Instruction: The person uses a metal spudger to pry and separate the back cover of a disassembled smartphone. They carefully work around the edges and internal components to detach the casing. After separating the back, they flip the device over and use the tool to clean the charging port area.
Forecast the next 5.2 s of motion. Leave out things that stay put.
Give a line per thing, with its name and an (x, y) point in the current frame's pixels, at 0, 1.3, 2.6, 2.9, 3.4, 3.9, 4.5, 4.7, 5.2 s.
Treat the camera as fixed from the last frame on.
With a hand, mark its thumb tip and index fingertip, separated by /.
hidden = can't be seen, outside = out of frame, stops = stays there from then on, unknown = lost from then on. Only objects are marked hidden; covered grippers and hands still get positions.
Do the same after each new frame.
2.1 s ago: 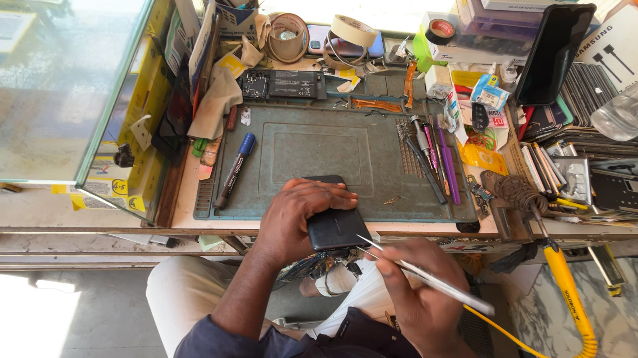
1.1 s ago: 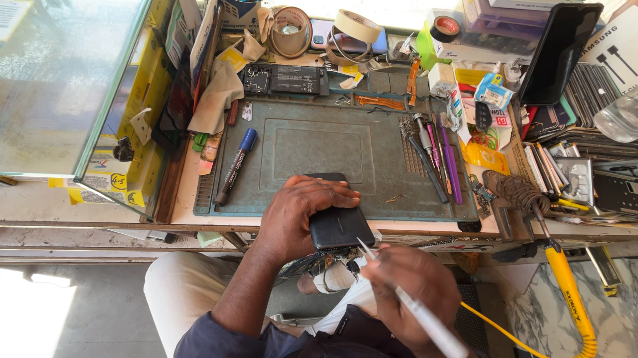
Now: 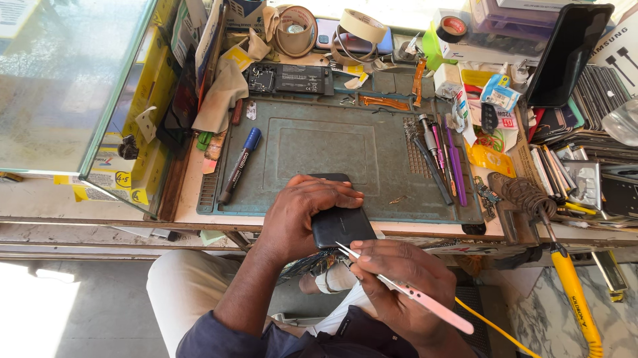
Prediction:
metal tweezers: (405, 289) (406, 286) (388, 302) (406, 271) (403, 292) (451, 268) (423, 299) (406, 304) (435, 296)
right hand: (355, 268)/(366, 255) (352, 270)/(364, 256) (341, 276)/(352, 263) (355, 268)/(365, 253) (350, 274)/(363, 259) (397, 261)/(404, 250) (374, 271)/(384, 260) (366, 278)/(377, 267) (381, 275)/(399, 260)

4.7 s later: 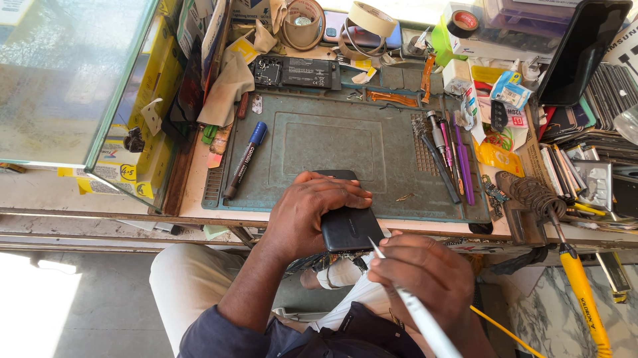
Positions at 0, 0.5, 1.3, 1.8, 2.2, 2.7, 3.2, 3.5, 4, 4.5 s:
metal tweezers: (412, 301) (442, 294) (437, 298) (432, 322) (443, 305) (432, 307) (427, 307) (415, 300) (424, 307) (411, 302)
right hand: (371, 275)/(382, 264) (386, 272)/(405, 257) (382, 274)/(399, 257) (377, 285)/(391, 269) (396, 280)/(404, 262) (381, 279)/(392, 263) (382, 285)/(390, 274) (375, 273)/(385, 263) (385, 290)/(392, 273) (371, 271)/(380, 263)

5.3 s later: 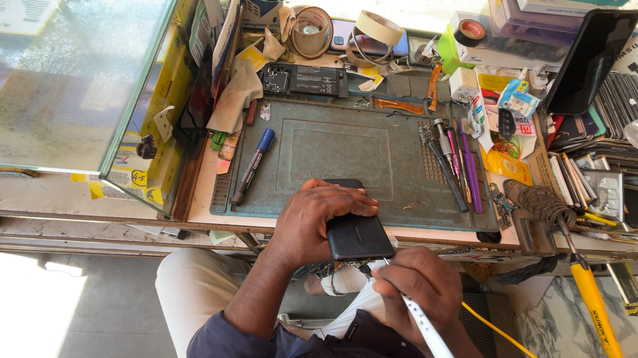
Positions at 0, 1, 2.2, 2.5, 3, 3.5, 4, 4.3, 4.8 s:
black smartphone: (353, 219) (343, 175) (345, 179) stops
metal tweezers: (417, 314) (411, 258) (422, 245) (413, 255) (418, 248) (407, 262) (411, 249) (417, 250) (409, 260)
left hand: (364, 240)/(373, 212) (342, 192)/(367, 164) (350, 197)/(371, 167) stops
right hand: (379, 284)/(388, 275) (382, 231)/(391, 226) (385, 227)/(390, 221) (376, 224)/(382, 218) (381, 221)/(386, 217) (374, 229)/(382, 223) (376, 224)/(379, 220) (382, 229)/(387, 223) (374, 228)/(381, 221)

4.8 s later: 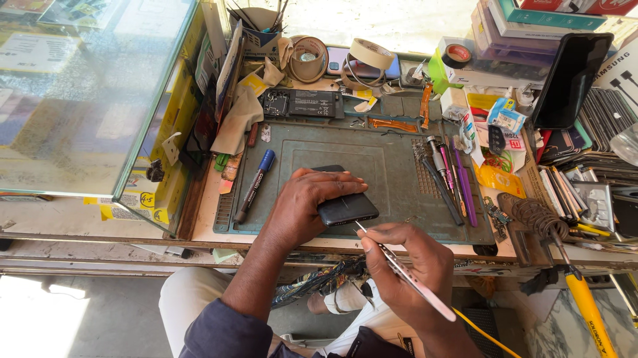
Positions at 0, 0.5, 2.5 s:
metal tweezers: (404, 271) (437, 244) (427, 189)
left hand: (343, 212)/(363, 183) (337, 208)/(362, 179) (373, 238)/(355, 176)
right hand: (367, 241)/(374, 234) (395, 221)/(399, 231) unknown

